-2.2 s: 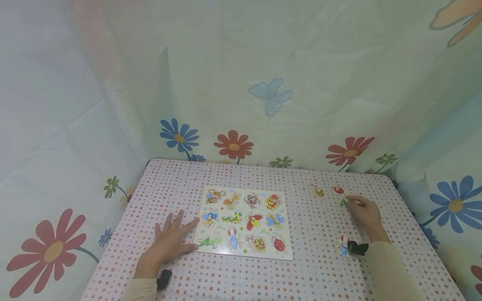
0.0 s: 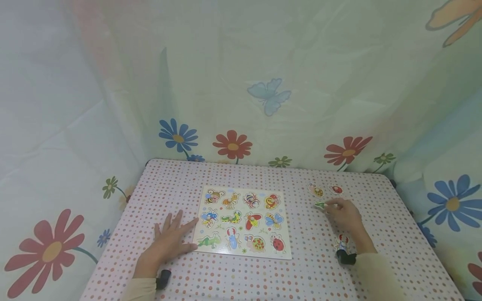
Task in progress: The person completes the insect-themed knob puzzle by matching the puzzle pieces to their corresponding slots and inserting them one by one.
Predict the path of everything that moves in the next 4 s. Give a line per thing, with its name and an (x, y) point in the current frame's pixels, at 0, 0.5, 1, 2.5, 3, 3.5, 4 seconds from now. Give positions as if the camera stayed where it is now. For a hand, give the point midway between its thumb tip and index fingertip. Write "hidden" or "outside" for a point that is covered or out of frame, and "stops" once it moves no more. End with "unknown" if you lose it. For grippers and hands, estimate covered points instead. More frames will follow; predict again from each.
green grasshopper puzzle piece: (321, 206) (300, 209) (277, 216) (207, 239) stops
right hand: (337, 205) (315, 208) (292, 215) (220, 237) (218, 241) (217, 241) (227, 231)

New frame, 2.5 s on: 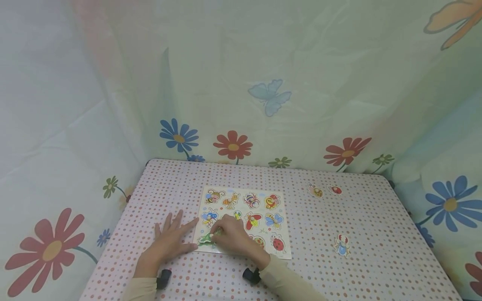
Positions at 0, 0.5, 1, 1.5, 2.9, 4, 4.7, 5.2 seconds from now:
right hand: (221, 237) (218, 240) (218, 241) (228, 231) (324, 216) (350, 242) (351, 243) (344, 241)

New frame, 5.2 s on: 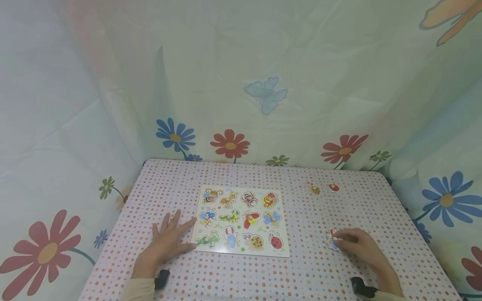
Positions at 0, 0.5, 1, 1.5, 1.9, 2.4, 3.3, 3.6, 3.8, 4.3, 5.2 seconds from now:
blue and red stag beetle puzzle piece: (333, 240) (317, 237) (295, 232) (270, 227) (251, 228) (235, 233) (231, 238) stops
right hand: (342, 238) (326, 234) (306, 231) (282, 226) (263, 227) (246, 231) (240, 239) (240, 239) (240, 239) (239, 239) (278, 205)

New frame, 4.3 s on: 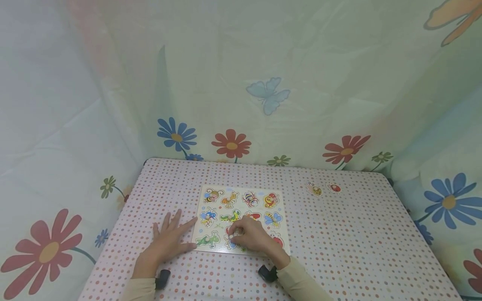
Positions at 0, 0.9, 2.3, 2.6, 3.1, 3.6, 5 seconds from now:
yellow snail puzzle piece: (316, 190) (316, 190) (317, 190) (316, 189) (310, 193) (297, 202) (253, 240)
right hand: (240, 239) (279, 206) (327, 188) (327, 188) (325, 191) (309, 200) (266, 239)

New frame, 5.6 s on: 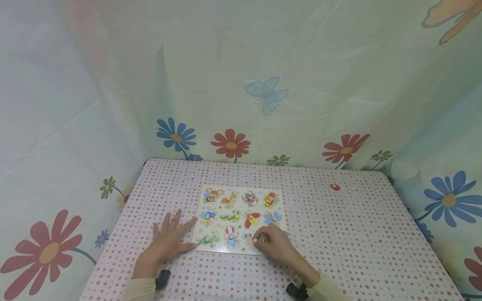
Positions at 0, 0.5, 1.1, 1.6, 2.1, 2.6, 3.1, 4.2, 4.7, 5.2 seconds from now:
red ladybug puzzle piece: (335, 186) (335, 186) (335, 186) (335, 186) (335, 186) (335, 186) (335, 186) (335, 190) (324, 193) (309, 197)
right hand: (264, 241) (264, 241) (263, 241) (282, 217) (326, 184) (344, 180) (345, 184) (346, 188) unknown

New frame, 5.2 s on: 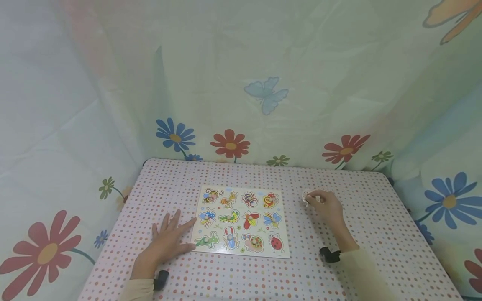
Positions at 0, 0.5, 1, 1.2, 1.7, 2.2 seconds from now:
red ladybug puzzle piece: (309, 198) (289, 213) (277, 233) (275, 240) stops
right hand: (319, 196) (298, 212) (288, 231) (285, 238) stops

